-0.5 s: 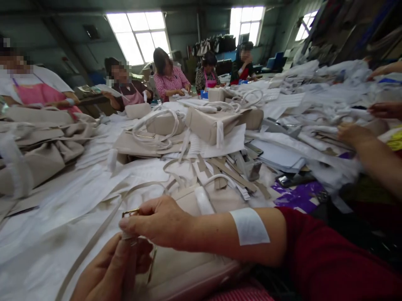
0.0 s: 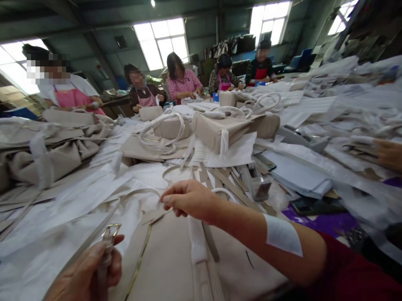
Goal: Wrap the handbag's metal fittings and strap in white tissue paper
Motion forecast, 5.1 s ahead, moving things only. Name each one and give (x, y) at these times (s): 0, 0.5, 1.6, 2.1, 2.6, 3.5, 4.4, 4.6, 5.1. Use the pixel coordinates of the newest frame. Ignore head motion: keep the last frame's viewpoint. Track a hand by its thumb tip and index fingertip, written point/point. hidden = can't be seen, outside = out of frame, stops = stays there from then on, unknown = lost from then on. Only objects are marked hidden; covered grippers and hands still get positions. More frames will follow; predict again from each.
beige handbag with strap: (166, 286) (174, 274) hidden hidden (133, 279) (114, 281) outside outside outside
white tissue paper sheet: hidden hidden (149, 181) (159, 158) (133, 177) (104, 223) (115, 236) (112, 237) (110, 244)
right hand: (164, 207)/(161, 208) (178, 233)/(175, 239) (170, 168)/(170, 164) (163, 151)/(164, 151) (142, 155)/(143, 156) (64, 241)/(92, 234) (59, 276)/(84, 260) (51, 282)/(80, 262) (58, 272)/(78, 255)

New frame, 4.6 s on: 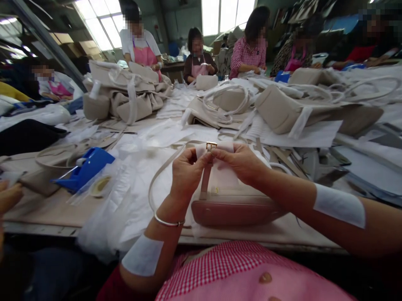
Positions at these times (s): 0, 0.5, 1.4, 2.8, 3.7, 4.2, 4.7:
beige handbag with strap: (236, 194) (232, 191) (230, 194) (239, 190) (249, 192) (248, 195) (251, 196)
white tissue paper sheet: (220, 150) (220, 154) (214, 155) (220, 155) (218, 163) (220, 164) (225, 164)
left hand: (212, 153)/(209, 151) (210, 147)/(206, 146) (210, 156)/(218, 167) (223, 159)/(223, 166) (232, 165)/(227, 172) (236, 167)/(229, 167) (235, 168)/(232, 165)
right hand: (210, 152)/(210, 153) (209, 150)/(207, 150) (213, 154)/(221, 164) (223, 155)/(221, 160) (326, 135)/(324, 138) (349, 154)/(345, 157) (337, 171)/(338, 180)

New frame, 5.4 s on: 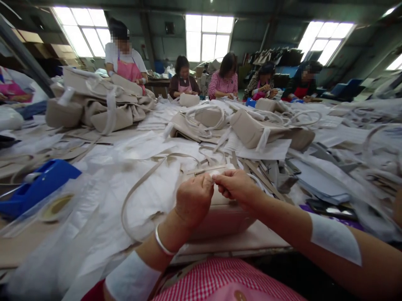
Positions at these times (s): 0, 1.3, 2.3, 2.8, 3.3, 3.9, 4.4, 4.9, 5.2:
beige handbag with strap: (221, 211) (213, 215) (213, 216) (212, 213) (210, 215) (221, 202) (221, 201) (220, 200) (215, 204)
white tissue paper sheet: (212, 176) (202, 175) (204, 171) (204, 180) (204, 184) (194, 173) (198, 171) (202, 170) (206, 169)
left hand: (211, 182)/(210, 176) (203, 173)/(208, 178) (204, 172)/(212, 176) (199, 190)/(203, 200) (198, 200)/(206, 197) (194, 183)/(194, 187) unknown
right hand: (213, 177)/(218, 185) (205, 170)/(209, 184) (201, 168)/(206, 180) (209, 167)/(212, 176) (198, 188)/(198, 191) (291, 154)/(287, 155) (300, 165)/(298, 171) unknown

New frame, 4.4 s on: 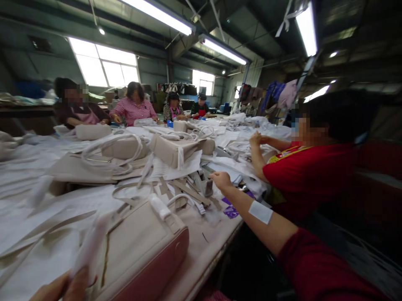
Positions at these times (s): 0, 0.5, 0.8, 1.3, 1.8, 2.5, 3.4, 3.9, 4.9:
beige handbag with strap: (137, 270) (136, 269) (126, 285) (111, 297) (113, 298) outside (127, 266) (140, 263) (132, 247)
white tissue paper sheet: (104, 239) (112, 232) (116, 229) (111, 233) (114, 231) (100, 240) (67, 296) (90, 267) (81, 272)

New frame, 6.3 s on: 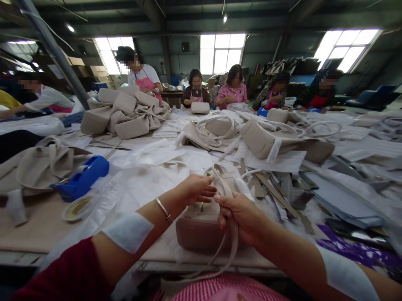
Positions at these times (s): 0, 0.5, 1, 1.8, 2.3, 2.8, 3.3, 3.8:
beige handbag with strap: (210, 216) (219, 209) (216, 213) (226, 197) (223, 195) (217, 182) (218, 184) (216, 190)
left hand: (218, 177)/(217, 186) (208, 180)/(207, 177) (198, 201)/(200, 201) (218, 226)/(219, 243) (203, 242)/(204, 255) (217, 212)/(221, 226) (201, 245)/(204, 270) (200, 240)/(200, 257)
right hand: (214, 197)/(216, 198) (233, 194)/(233, 187) (234, 185)/(223, 199) (195, 206)/(186, 224) (231, 158)/(225, 164) (219, 183)/(205, 178) (211, 198)/(202, 193) (194, 216)/(189, 217)

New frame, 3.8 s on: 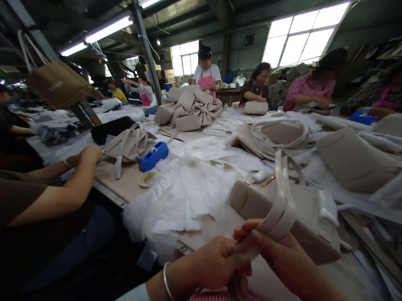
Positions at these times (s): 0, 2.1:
beige handbag with strap: (286, 213) (286, 203)
left hand: (254, 262)/(251, 281) (193, 114)/(194, 118)
right hand: (254, 234)/(245, 231) (276, 210)/(262, 210)

